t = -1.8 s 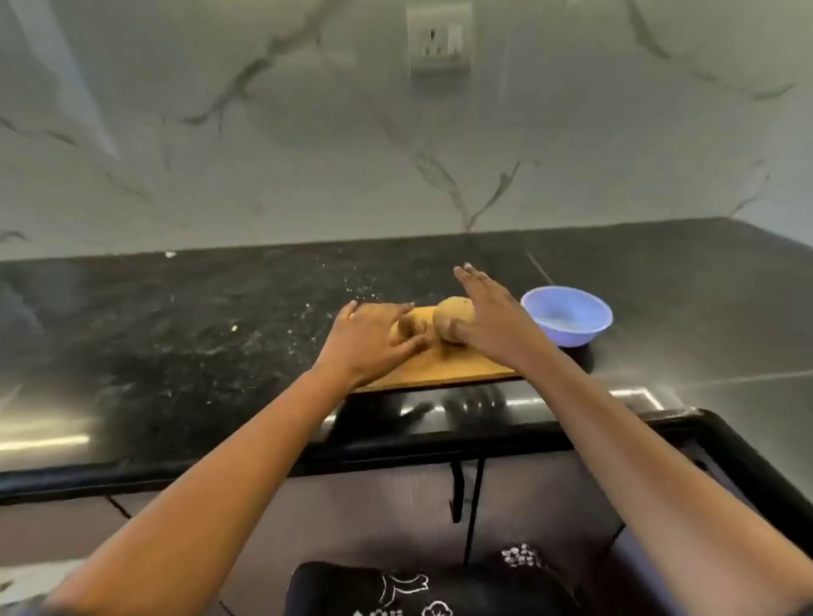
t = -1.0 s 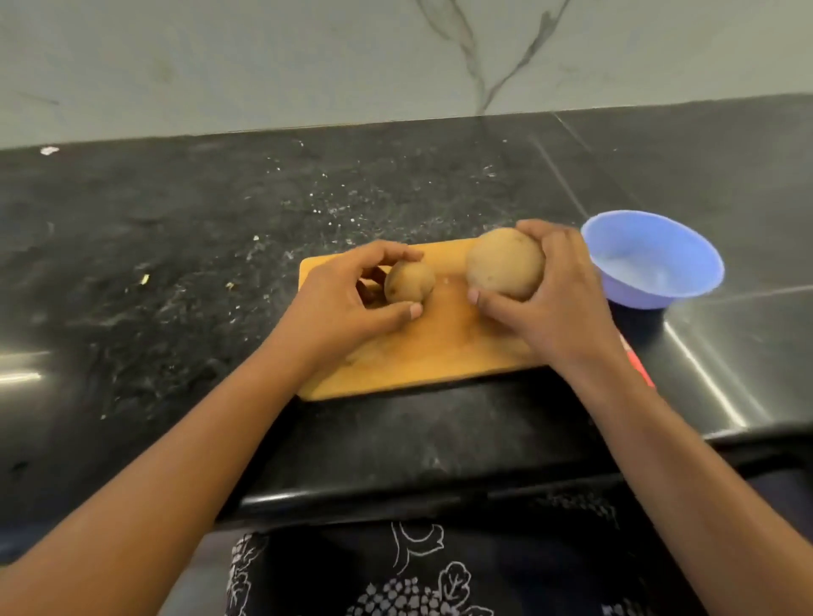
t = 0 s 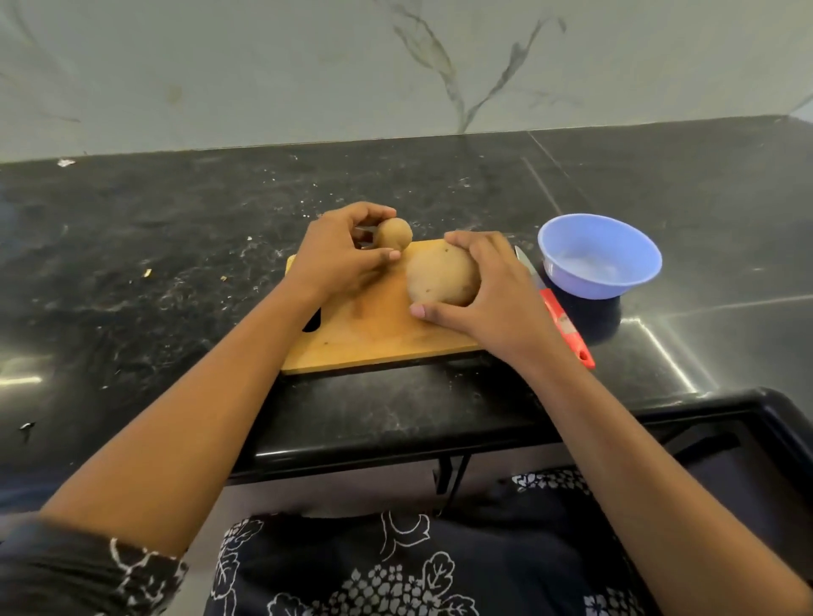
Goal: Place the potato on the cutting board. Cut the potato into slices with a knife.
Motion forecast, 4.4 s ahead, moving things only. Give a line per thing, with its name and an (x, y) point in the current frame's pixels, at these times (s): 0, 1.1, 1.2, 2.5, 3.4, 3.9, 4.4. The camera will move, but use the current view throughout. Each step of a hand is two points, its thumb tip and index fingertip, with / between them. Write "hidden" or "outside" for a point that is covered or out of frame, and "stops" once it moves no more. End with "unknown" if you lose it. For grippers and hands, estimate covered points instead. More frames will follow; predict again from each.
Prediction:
large potato: (442, 277) (419, 289) (398, 296) (416, 284) (412, 281) (403, 272) (401, 268)
small potato: (394, 235) (493, 238) stops
red-handled knife: (550, 302) (550, 302) (550, 302) (564, 295) (514, 235) (480, 252) (492, 244)
left hand: (399, 256)/(396, 213) (419, 327)/(392, 259) (397, 335)/(373, 266) (412, 312)/(400, 247) (415, 311)/(405, 243) (416, 310)/(404, 232) (386, 265)/(361, 248)
right hand: (411, 307)/(445, 232) (445, 286)/(444, 262) (421, 292)/(420, 268) (570, 311)/(561, 296) (515, 266)/(499, 240) (486, 277)/(480, 258) (494, 268)/(485, 260)

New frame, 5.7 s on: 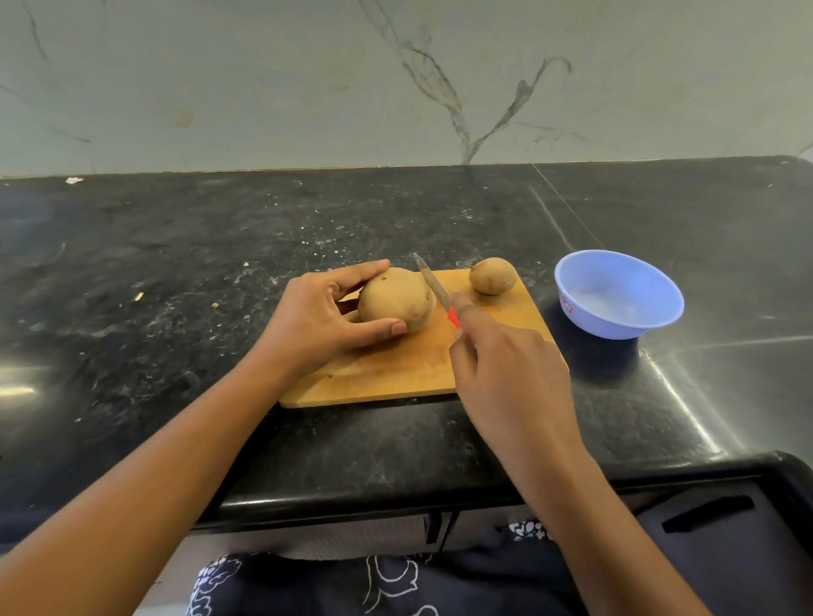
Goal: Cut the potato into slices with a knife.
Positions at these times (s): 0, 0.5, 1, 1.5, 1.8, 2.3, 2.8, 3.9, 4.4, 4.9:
red-handled knife: (445, 301) (435, 297) (432, 297) (443, 319) (453, 305) (439, 303) (434, 315) (436, 296) (426, 293) (426, 314)
right hand: (460, 314)/(448, 260) (457, 353)/(448, 297) (452, 336)/(442, 280) (458, 332)/(453, 274) (466, 319)/(453, 284) (452, 317)/(438, 293) (439, 317)/(427, 291) (448, 312)/(442, 293) (438, 305)/(426, 287) (445, 328)/(433, 305)

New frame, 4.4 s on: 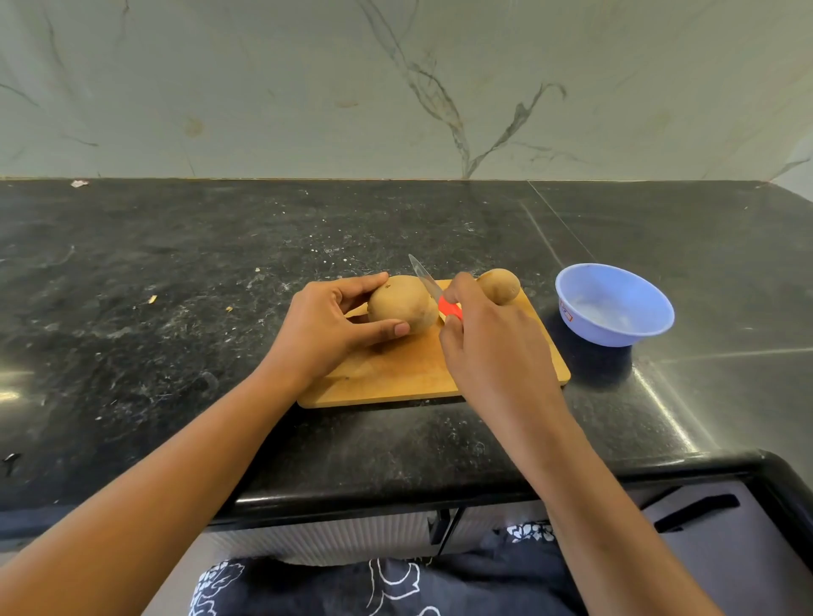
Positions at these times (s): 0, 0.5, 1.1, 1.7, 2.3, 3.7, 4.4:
red-handled knife: (441, 300) (441, 319) (434, 325) (446, 325) (435, 303) (428, 304) (429, 312)
right hand: (452, 311)/(441, 294) (459, 332)/(447, 311) (445, 377)/(442, 355) (455, 334)/(449, 309) (449, 317)/(439, 307) (440, 311)/(430, 296) (455, 366)/(441, 350)

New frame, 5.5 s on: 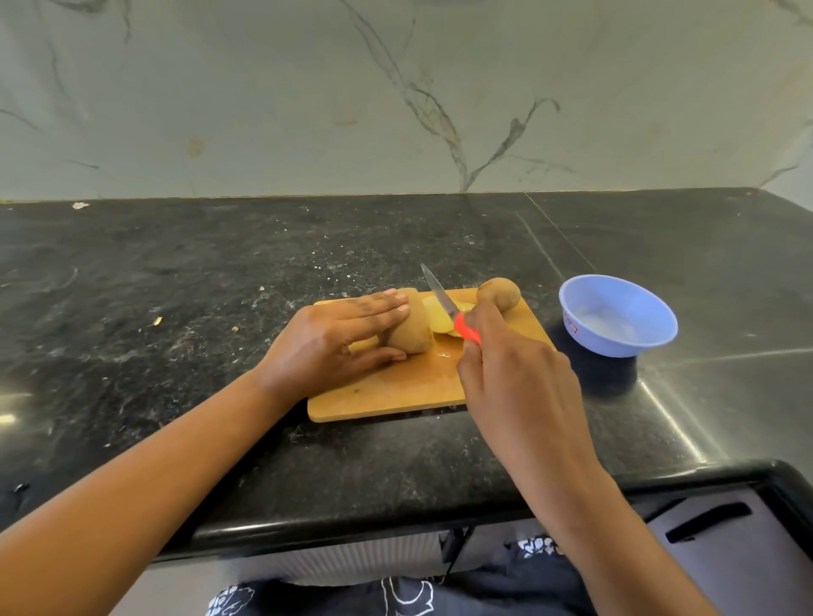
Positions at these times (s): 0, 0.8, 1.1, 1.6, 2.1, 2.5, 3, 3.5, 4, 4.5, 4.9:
red-handled knife: (456, 315) (428, 314) (420, 304) (429, 330) (429, 335) (429, 338) (453, 354) (430, 318) (432, 331) (426, 317) (426, 319)
right hand: (471, 342)/(465, 330) (436, 350)/(431, 336) (439, 367)/(433, 349) (449, 380)/(442, 364) (441, 384)/(438, 373) (438, 395)/(438, 380) (461, 405)/(460, 378) (443, 358)/(440, 342) (441, 366)/(437, 351) (444, 351)/(440, 340) (447, 371)/(441, 353)

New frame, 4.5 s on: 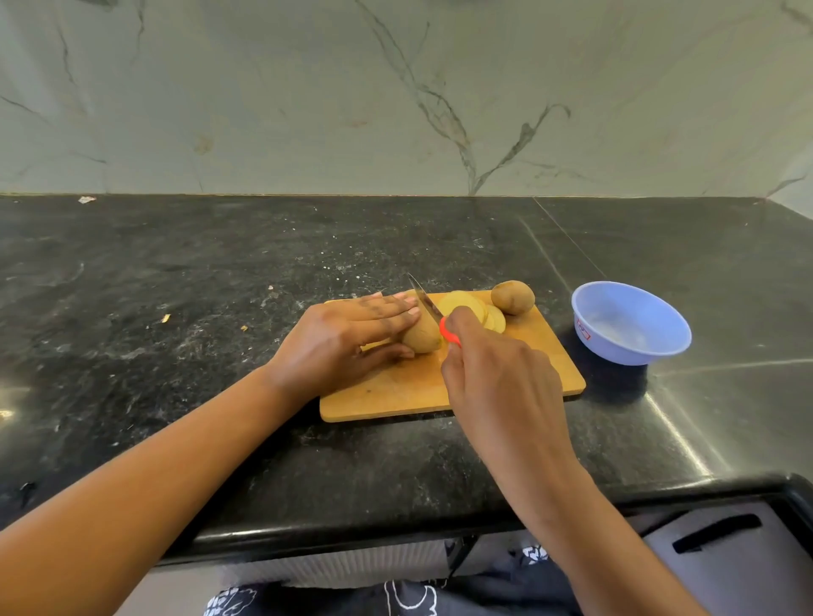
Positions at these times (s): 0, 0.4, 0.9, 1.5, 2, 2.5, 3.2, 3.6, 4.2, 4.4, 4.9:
red-handled knife: (441, 321) (441, 323) (432, 313) (439, 348) (437, 353) (460, 318) (435, 320) (424, 310) (425, 314) (429, 322) (433, 330)
right hand: (459, 356)/(455, 345) (461, 376)/(457, 358) (449, 369)/(444, 361) (446, 372)/(446, 368) (454, 402)/(450, 386) (472, 339)/(468, 328) (449, 360)/(447, 344) (442, 366)/(438, 352) (440, 381)/(436, 363) (449, 385)/(442, 363) (445, 394)/(441, 373)

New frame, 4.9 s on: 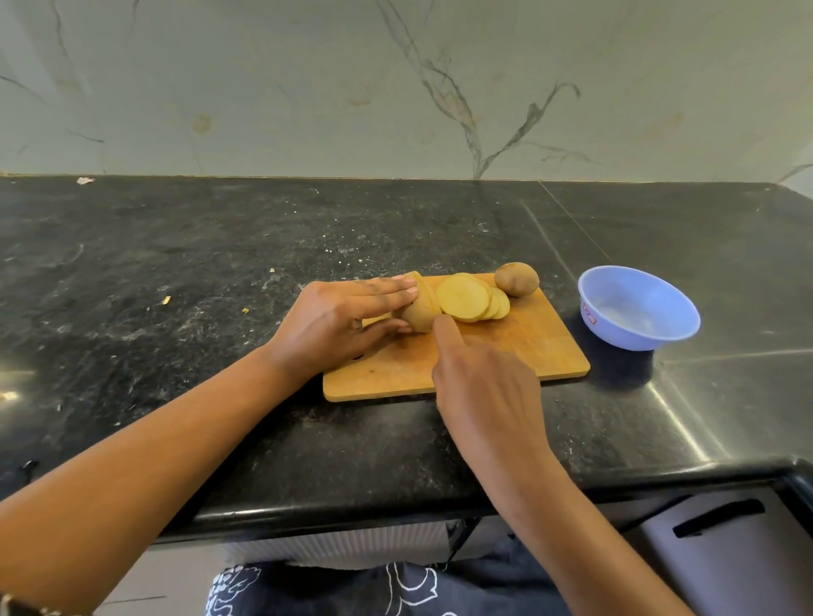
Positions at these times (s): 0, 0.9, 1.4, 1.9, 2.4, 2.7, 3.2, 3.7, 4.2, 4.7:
red-handled knife: (437, 312) (437, 326) (437, 334) (435, 322) (433, 309) (448, 318) (436, 285) (438, 286) (439, 287) (428, 287)
right hand: (449, 378)/(445, 355) (443, 361)/(437, 344) (452, 360)/(448, 347) (442, 348)/(437, 336) (442, 308)/(441, 308) (456, 317)/(454, 316) (447, 303)/(447, 299) (436, 304)/(434, 303) (451, 300)/(448, 288) (439, 296)/(434, 280)

